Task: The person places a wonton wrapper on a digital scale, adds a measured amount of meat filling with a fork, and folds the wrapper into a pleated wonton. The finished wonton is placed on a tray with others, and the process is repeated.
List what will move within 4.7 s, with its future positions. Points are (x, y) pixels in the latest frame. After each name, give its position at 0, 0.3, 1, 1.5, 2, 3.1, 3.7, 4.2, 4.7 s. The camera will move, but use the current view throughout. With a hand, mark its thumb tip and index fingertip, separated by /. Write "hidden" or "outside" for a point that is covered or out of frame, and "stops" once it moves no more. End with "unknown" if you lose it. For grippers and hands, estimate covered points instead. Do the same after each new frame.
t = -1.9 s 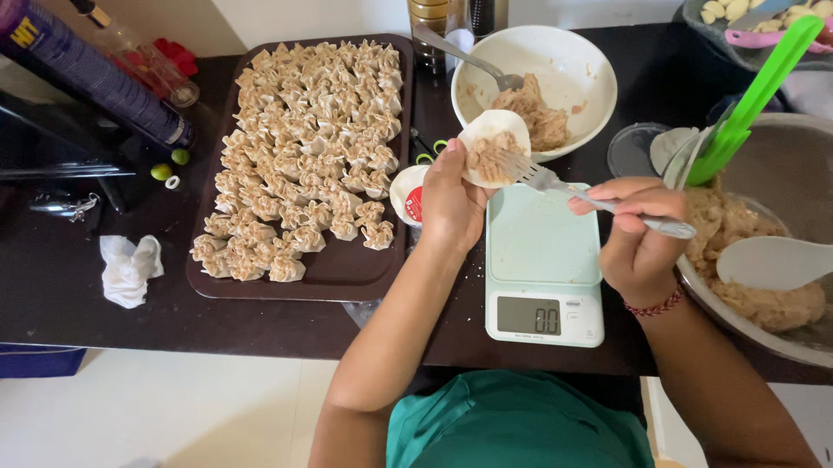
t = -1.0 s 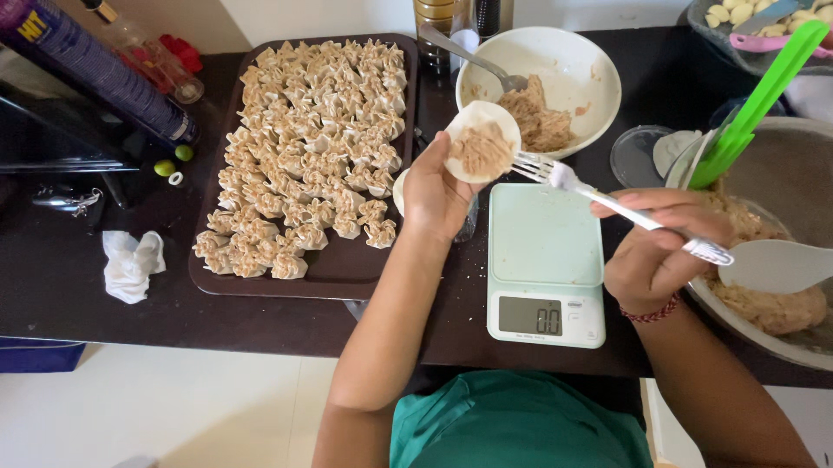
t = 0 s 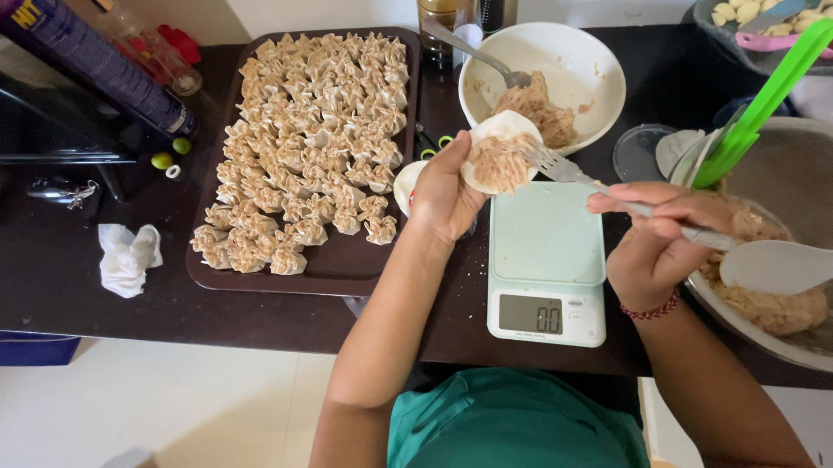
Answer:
round wonton wrapper with meat filling: (502, 153) (480, 136) (494, 144) (531, 188) (532, 178) (520, 177) (510, 170) (506, 168) (500, 150)
silver fork with patterned handle: (622, 199) (638, 206) (638, 205) (637, 202) (658, 195) (642, 201) (641, 212) (646, 204) (607, 220)
left hand: (465, 135)/(491, 129) (438, 131)/(464, 120) (453, 131)/(476, 124) (507, 158)/(526, 163) (500, 153)/(523, 149) (492, 148)/(512, 145) (478, 142)/(505, 137) (472, 139)/(500, 135) (451, 135)/(493, 123)
right hand: (672, 220)/(667, 209) (700, 231)/(692, 223) (713, 221)/(686, 212) (696, 211)/(685, 208) (714, 213)/(698, 194) (692, 217)/(691, 212) (702, 237)/(688, 221) (705, 233)/(692, 216) (643, 234)/(646, 223)

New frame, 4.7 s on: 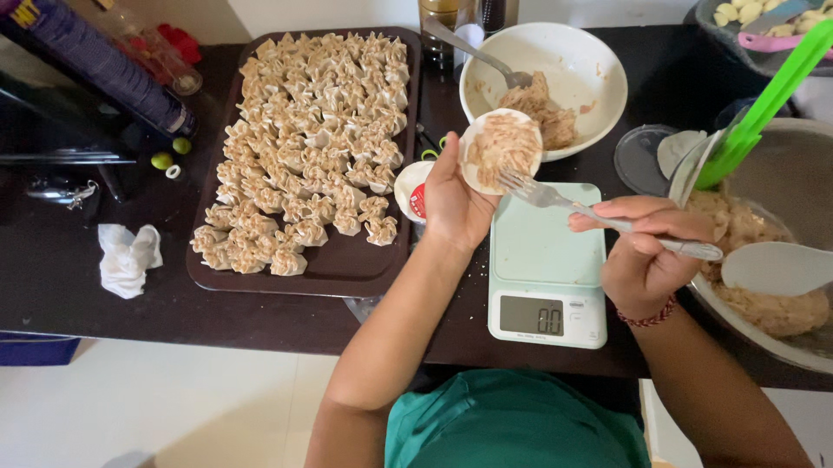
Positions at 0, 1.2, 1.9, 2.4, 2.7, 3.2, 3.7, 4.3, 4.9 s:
round wonton wrapper with meat filling: (501, 151) (510, 168) (500, 140) (499, 148) (504, 152) (500, 148) (513, 149) (507, 154) (498, 149)
silver fork with patterned handle: (609, 221) (649, 200) (584, 219) (585, 212) (565, 214) (588, 221) (618, 212) (648, 201) (636, 205)
left hand: (453, 136)/(494, 123) (478, 142)/(504, 135) (442, 143)/(482, 121) (426, 154)/(489, 122) (429, 151)/(495, 126) (418, 152)/(484, 125) (433, 135)/(513, 118) (429, 126)/(511, 122) (422, 129)/(496, 118)
right hand: (645, 236)/(648, 224) (706, 218)/(695, 206) (620, 247)/(620, 231) (617, 241)/(617, 228) (592, 241)/(582, 228) (636, 254)/(620, 235) (675, 221)/(661, 218) (717, 214)/(698, 198) (685, 213)/(678, 209)

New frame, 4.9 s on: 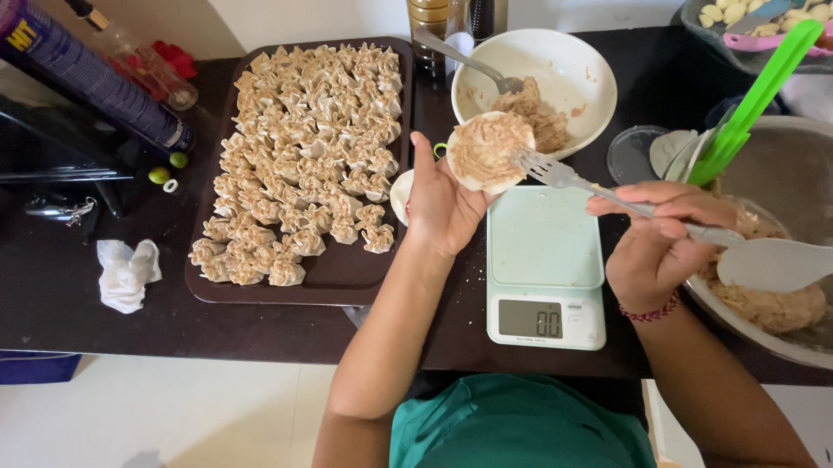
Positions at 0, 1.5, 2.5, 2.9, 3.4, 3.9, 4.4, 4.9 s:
round wonton wrapper with meat filling: (491, 152) (507, 162) (499, 160) (496, 161) (489, 160) (515, 182) stops
silver fork with patterned handle: (627, 203) (605, 222) (619, 206) (594, 218) (572, 153) (565, 155) stops
left hand: (416, 135)/(489, 122) (474, 155)/(497, 136) (469, 149)/(494, 133) (461, 148)/(487, 134) (436, 142)/(472, 127) (442, 135)/(530, 127) (447, 140)/(530, 130) (445, 148)/(522, 133)
right hand: (676, 209)/(669, 206) (647, 241)/(632, 227) (671, 225)/(657, 213) (635, 239)/(625, 226) (587, 151)/(598, 152) (568, 213)/(575, 212) (539, 204)/(548, 201) (539, 207)/(560, 177)

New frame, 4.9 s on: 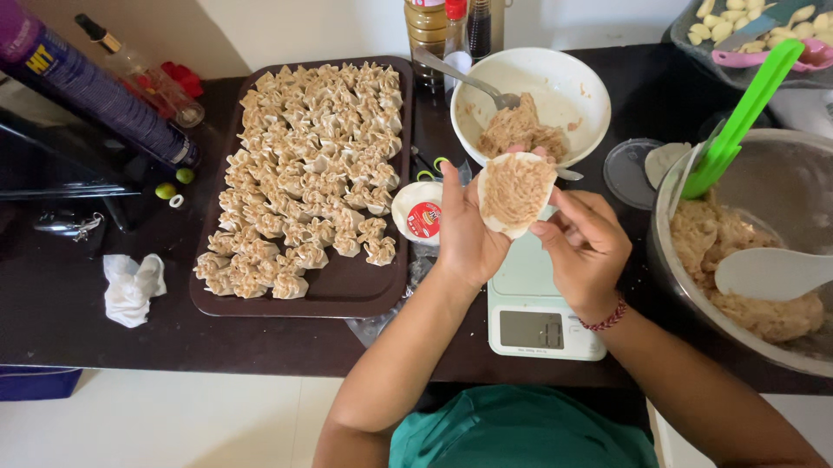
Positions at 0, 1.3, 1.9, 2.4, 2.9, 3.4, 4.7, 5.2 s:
round wonton wrapper with meat filling: (515, 194) (508, 210) (502, 211) (502, 213) (494, 217) (500, 220) (506, 222) (509, 224)
left hand: (443, 163)/(518, 147) (421, 186)/(513, 144) (428, 181)/(517, 152) (425, 183)/(517, 151) (413, 200)/(495, 152) (423, 188)/(520, 154) (429, 190)/(522, 155) (425, 197)/(522, 157)
right hand: (537, 219)/(556, 189) (514, 234)/(525, 238) (526, 221)/(533, 215) (529, 225)/(531, 227) (513, 240)/(517, 241) (526, 228)/(528, 218) (529, 230)/(528, 227) (540, 224)/(537, 214)

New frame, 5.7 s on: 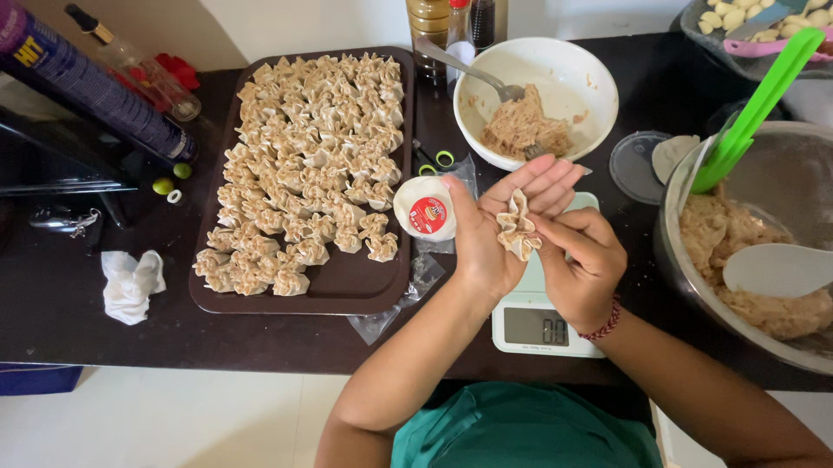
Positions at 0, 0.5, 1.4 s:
left hand: (441, 179)/(550, 156) (428, 190)/(531, 156) (437, 181)/(546, 163)
right hand: (534, 223)/(532, 218) (557, 226)/(547, 214) (560, 223)/(543, 212)

